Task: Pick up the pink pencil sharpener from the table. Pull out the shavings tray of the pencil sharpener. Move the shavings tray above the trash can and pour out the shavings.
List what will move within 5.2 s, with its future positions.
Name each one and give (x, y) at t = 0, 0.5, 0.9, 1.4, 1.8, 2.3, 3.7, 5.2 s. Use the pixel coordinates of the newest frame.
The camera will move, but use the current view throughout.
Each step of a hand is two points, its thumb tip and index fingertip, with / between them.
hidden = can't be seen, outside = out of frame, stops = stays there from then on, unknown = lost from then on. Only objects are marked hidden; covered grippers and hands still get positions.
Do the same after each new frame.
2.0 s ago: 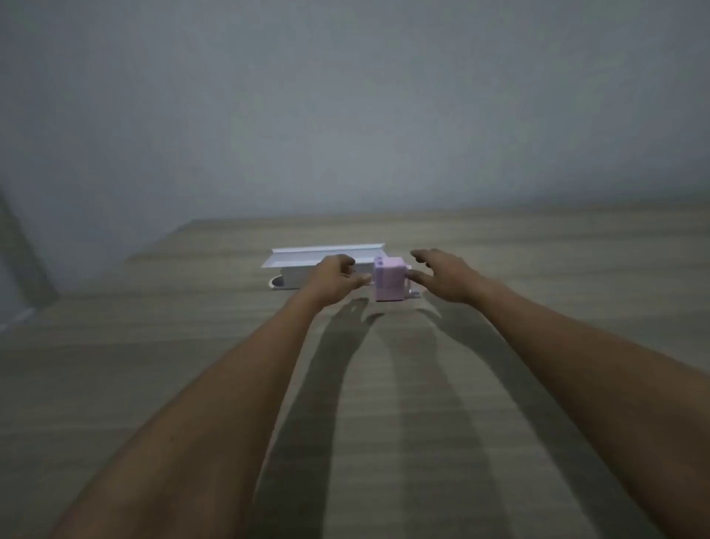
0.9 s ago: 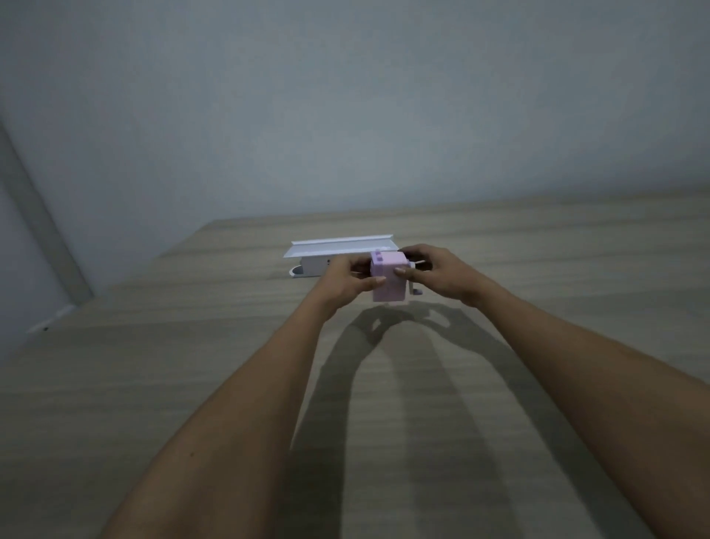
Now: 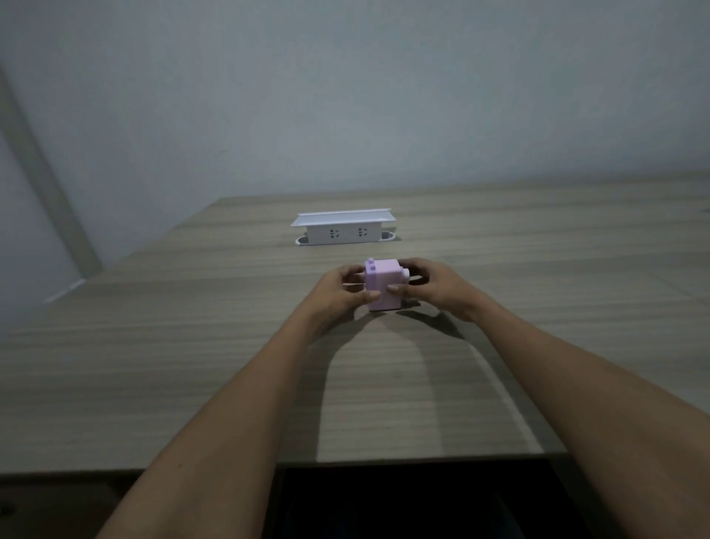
translucent pink shavings tray: hidden (361, 296) (334, 290) (403, 261) (543, 247) outside outside outside
left hand: (378, 297)/(370, 272) (366, 311)/(359, 282) (328, 304)/(319, 275) (396, 278)/(386, 244) (535, 266)/(510, 226) outside outside outside
right hand: (392, 290)/(392, 267) (396, 300)/(393, 281) (394, 302)/(395, 273) (426, 274)/(420, 250) (567, 272)/(550, 242) outside outside outside

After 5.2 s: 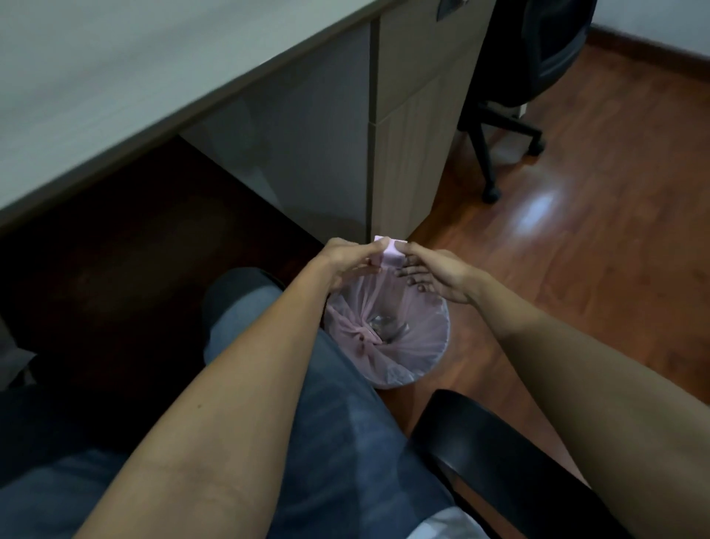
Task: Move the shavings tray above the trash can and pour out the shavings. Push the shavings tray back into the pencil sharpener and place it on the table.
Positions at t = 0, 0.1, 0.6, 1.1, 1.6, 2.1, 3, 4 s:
translucent pink shavings tray: (389, 251) (390, 249) (415, 147) outside outside outside outside outside
left hand: (389, 244)/(380, 259) (386, 244)/(378, 255) (411, 169)/(399, 139) outside outside outside outside outside
right hand: (395, 246)/(395, 266) (397, 246)/(395, 262) (426, 176)/(424, 148) outside outside outside outside outside

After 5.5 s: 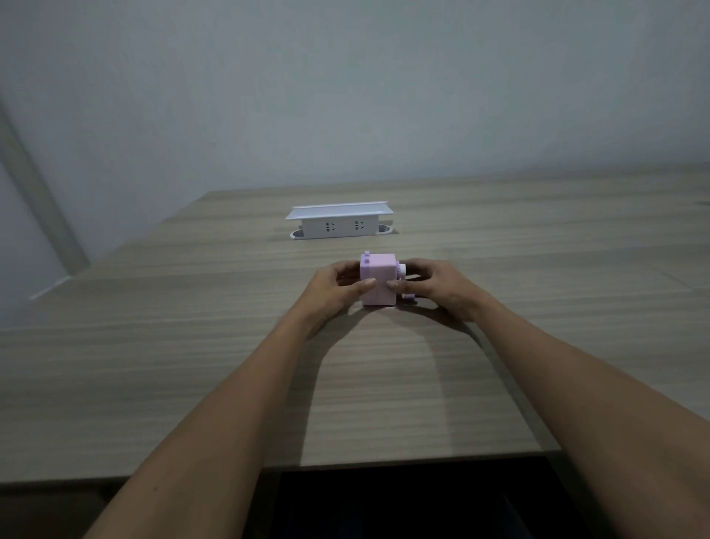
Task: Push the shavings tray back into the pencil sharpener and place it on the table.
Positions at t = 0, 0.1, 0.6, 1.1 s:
pink pencil sharpener: (379, 278) (381, 274) (390, 220) (395, 221)
left hand: (373, 285)/(369, 267) (375, 280)/(371, 262) (385, 226)/(378, 216) (391, 228)/(376, 215)
right hand: (393, 288)/(388, 269) (395, 282)/(390, 264) (400, 228)/(396, 211) (403, 227)/(401, 211)

